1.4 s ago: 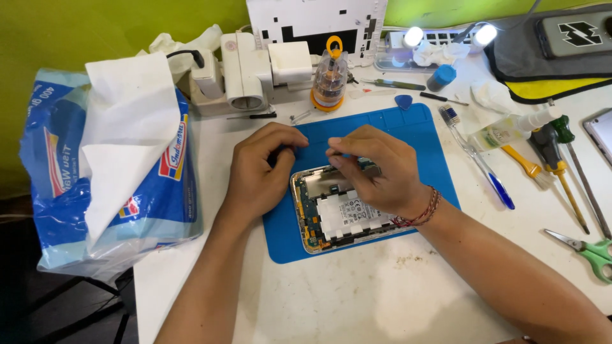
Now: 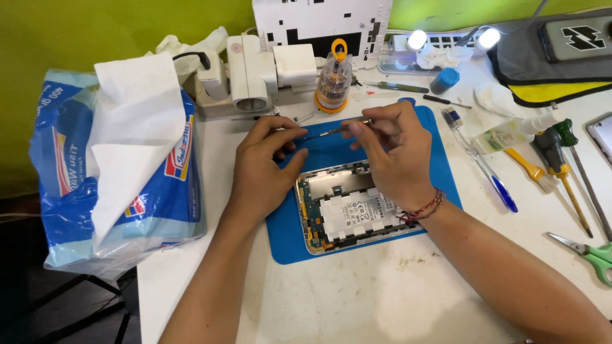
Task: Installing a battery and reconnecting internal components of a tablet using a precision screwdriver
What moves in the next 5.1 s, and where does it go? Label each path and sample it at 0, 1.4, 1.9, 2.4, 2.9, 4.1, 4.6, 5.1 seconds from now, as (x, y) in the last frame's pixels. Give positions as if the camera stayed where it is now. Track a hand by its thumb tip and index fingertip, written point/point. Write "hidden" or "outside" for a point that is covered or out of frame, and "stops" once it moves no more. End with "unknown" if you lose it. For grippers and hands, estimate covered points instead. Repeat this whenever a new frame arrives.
thin metal precision screwdriver: (339, 130) (345, 133) (342, 138) (341, 142) (339, 144) (321, 156) (318, 157) (308, 168)
left hand: (300, 149)/(305, 132) (309, 148)/(312, 143) (308, 149)/(310, 146) (310, 152)/(312, 149) (313, 157)/(314, 147) (286, 144)/(303, 143) stops
right hand: (358, 123)/(367, 116) (363, 123)/(373, 113) (359, 129)/(367, 120) (352, 137)/(355, 117) (351, 140)/(351, 116) (326, 150)/(316, 132) (322, 154)/(314, 137) (314, 167)/(304, 156)

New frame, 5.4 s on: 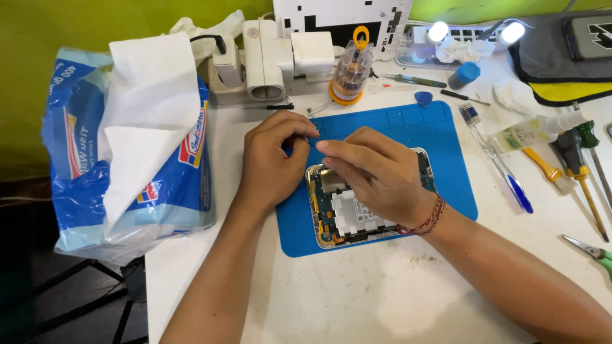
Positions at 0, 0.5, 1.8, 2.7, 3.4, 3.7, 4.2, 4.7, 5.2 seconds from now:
thin metal precision screwdriver: (323, 157) (322, 158) (324, 157) (323, 153) (321, 163) (322, 160) (339, 151) (348, 144) (348, 144)
right hand: (331, 153)/(321, 143) (329, 152)/(316, 145) (331, 152)/(321, 144) (328, 153)/(315, 137) (325, 159)/(314, 151) (327, 157)/(316, 145) (333, 151)/(329, 132) (346, 133)/(345, 110) (340, 141)/(338, 115)

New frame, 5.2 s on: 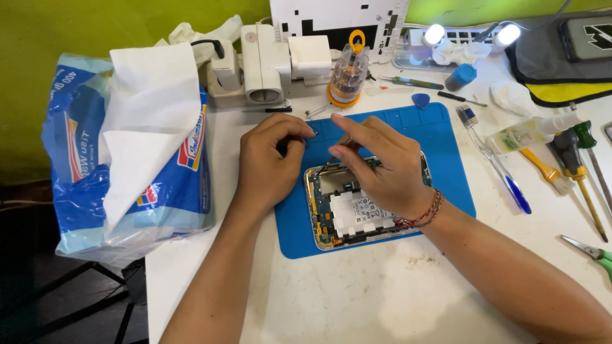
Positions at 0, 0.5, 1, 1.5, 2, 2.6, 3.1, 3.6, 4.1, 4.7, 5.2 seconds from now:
thin metal precision screwdriver: (344, 146) (344, 146) (348, 125) (350, 123) (344, 119) (343, 122) (344, 121) (347, 121) (348, 122) (352, 120) (352, 120)
left hand: (294, 139)/(314, 134) (293, 138)/(314, 134) (294, 140)/(307, 121) (311, 136)/(316, 131) (296, 133)/(307, 118) (296, 136)/(308, 121) (309, 134)/(311, 120) (309, 132)/(311, 127) (309, 130)/(310, 126) (314, 132)/(315, 128) (318, 138)/(315, 127)
right hand: (336, 143)/(334, 117) (335, 141)/(333, 120) (360, 111)/(362, 98) (362, 111)/(365, 102) (356, 111)/(364, 110) (352, 111)/(358, 112) (360, 109)/(365, 111) (361, 110)/(366, 110) (363, 109)/(367, 109) (367, 106)/(369, 105) (367, 107)/(368, 105)

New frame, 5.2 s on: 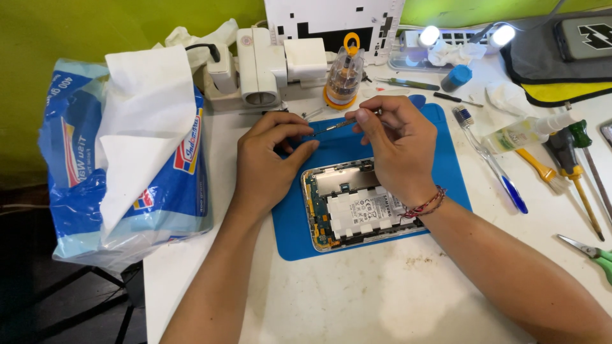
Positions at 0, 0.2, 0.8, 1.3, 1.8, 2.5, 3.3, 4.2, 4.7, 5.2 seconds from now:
thin metal precision screwdriver: (348, 122) (346, 129) (334, 155) (332, 157) (324, 162) (319, 158) (319, 162) (321, 158) (328, 158) (327, 158)
left hand: (314, 140)/(312, 129) (294, 138)/(306, 125) stops
right hand: (363, 109)/(364, 107) (364, 114)/(358, 102) (339, 142)/(329, 127) (337, 144)/(326, 132) (323, 160)/(317, 146) (320, 153)/(307, 144) (322, 157)/(314, 148) (321, 158)/(310, 143) (332, 150)/(322, 130) (329, 151)/(320, 132)

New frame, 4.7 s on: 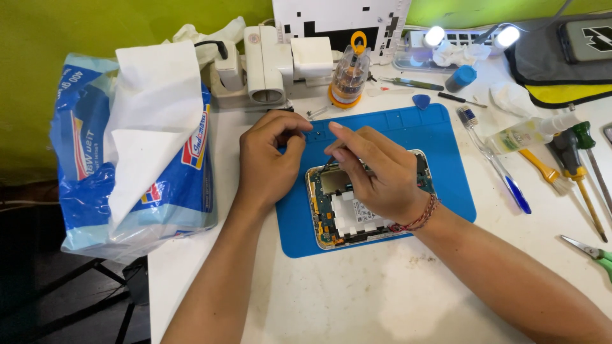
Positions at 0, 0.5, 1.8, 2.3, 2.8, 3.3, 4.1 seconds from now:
thin metal precision screwdriver: (334, 155) (333, 155) (353, 118) stops
left hand: (294, 136)/(311, 128) (295, 135)/(311, 128) (306, 134)/(316, 125) (291, 126)/(302, 113) (292, 128)/(305, 116) (305, 135)/(310, 122) (316, 135)/(318, 129)
right hand: (338, 147)/(329, 127) (335, 148)/(326, 129) (372, 110)/(373, 92) (369, 111)/(366, 94) (366, 111)/(364, 94) (371, 110)/(369, 94) (370, 114)/(369, 95)

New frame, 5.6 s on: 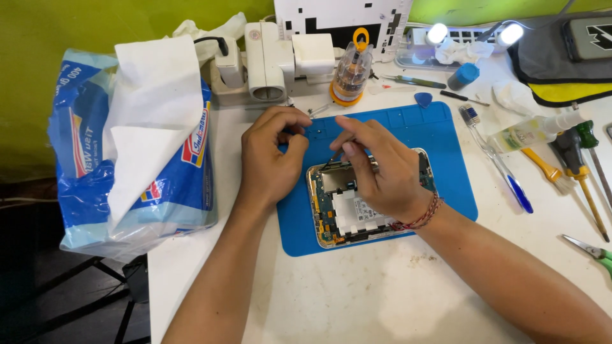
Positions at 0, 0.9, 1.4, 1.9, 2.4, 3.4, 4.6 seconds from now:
thin metal precision screwdriver: (339, 151) (330, 153) (325, 159) stops
right hand: (348, 142)/(338, 120) (332, 149)/(327, 134) (330, 156)/(321, 145) (326, 159)/(311, 151) (323, 161)/(311, 154) (330, 152)/(324, 148) (329, 156)/(322, 153)

